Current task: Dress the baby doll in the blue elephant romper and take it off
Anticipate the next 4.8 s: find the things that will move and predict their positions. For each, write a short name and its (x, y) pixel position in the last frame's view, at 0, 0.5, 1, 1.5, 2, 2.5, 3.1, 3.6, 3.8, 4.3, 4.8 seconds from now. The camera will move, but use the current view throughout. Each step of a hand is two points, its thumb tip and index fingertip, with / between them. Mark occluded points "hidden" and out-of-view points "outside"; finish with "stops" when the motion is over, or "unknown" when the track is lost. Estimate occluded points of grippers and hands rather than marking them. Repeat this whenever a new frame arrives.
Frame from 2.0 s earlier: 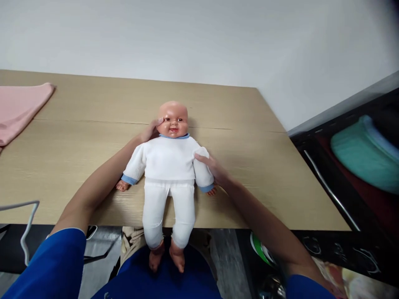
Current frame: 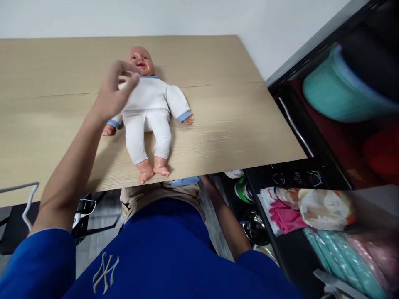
blue elephant romper: hidden (187, 192) (184, 223) (178, 193) (168, 185) (161, 179) (160, 163) (154, 179) (149, 177) (153, 168) (150, 168)
left hand: (141, 76)/(138, 72) (177, 223)/(187, 213) (177, 216)/(186, 181) (174, 196)/(167, 177) (155, 193)/(144, 187) (151, 167)/(152, 159) (150, 156)/(151, 151) (135, 194)/(131, 176) (123, 160)/(140, 157) (126, 185)/(140, 167) (131, 177)/(132, 177)

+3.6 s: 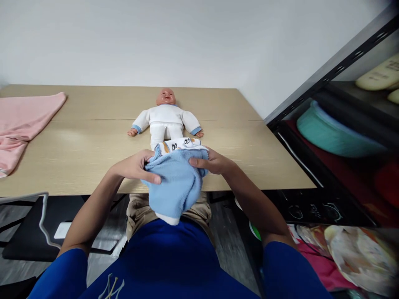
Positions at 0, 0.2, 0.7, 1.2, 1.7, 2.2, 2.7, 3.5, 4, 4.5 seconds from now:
blue elephant romper: (176, 177) (172, 175) (174, 171) (172, 171) (166, 171) (166, 169) (167, 160) (174, 162) (178, 161) (180, 162)
left hand: (164, 182)/(158, 175) (160, 156)/(166, 161) (156, 177)/(164, 170) (160, 172)/(155, 178) (157, 169)/(154, 174) (155, 168)/(154, 166) (154, 163)/(154, 156) (154, 142)/(152, 139) (176, 151)/(173, 145) (176, 156)/(175, 155)
right hand: (185, 163)/(174, 159) (184, 192)/(165, 167) (180, 163)/(170, 156) unknown

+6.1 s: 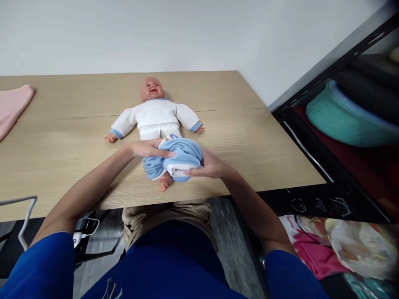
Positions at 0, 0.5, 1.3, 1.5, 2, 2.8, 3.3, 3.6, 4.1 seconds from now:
blue elephant romper: (176, 159) (177, 169) (178, 166) (177, 165) (178, 165) (172, 160) (170, 157) (173, 155) (167, 151)
left hand: (177, 158)/(173, 161) (177, 168)/(174, 162) (176, 164)/(179, 149) (173, 164)/(178, 152) (177, 167)/(179, 152) (181, 162)/(171, 157) (155, 159)/(145, 154) (158, 169)/(155, 163) (150, 144)/(145, 142)
right hand: (186, 173)/(176, 153) (186, 171)/(186, 164) (191, 167)/(194, 156) (189, 168)/(193, 157) (186, 173)/(192, 157) (189, 162)/(186, 153) (180, 138)/(181, 138) (183, 132)/(184, 133) (182, 131)/(183, 128)

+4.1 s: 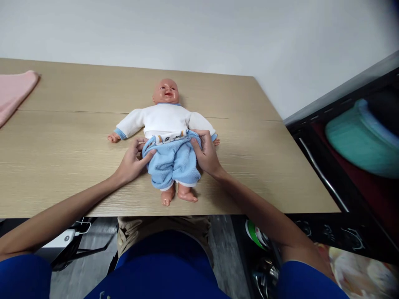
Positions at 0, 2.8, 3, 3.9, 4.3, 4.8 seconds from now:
blue elephant romper: (173, 159) (164, 147) (165, 150) (171, 146) (169, 148) (167, 147)
left hand: (156, 150)/(150, 146) (145, 121)/(143, 126) (143, 133)/(144, 133) (146, 126)/(150, 127) (145, 127)/(142, 132) (142, 124)/(141, 127)
right hand: (191, 139)/(192, 135) (180, 120)/(183, 127) (186, 134)/(189, 140) (196, 125)/(194, 131) (193, 128)/(195, 134) (190, 130)/(195, 125)

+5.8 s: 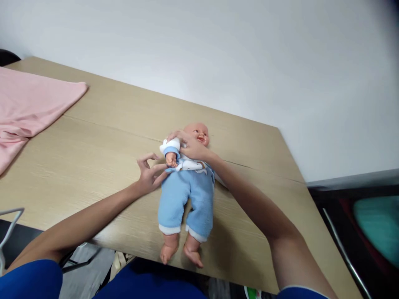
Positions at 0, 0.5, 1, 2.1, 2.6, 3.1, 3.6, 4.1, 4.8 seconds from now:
left hand: (168, 169)/(165, 167) (161, 152)/(159, 152) (170, 144)/(164, 146) unknown
right hand: (176, 148)/(164, 142) (174, 162)/(179, 161) (183, 150)/(185, 153) (195, 149)/(200, 151) (195, 150)/(195, 150) (197, 161)/(202, 163) (228, 179)/(231, 180) (235, 187)/(242, 181) (217, 177)/(216, 171)

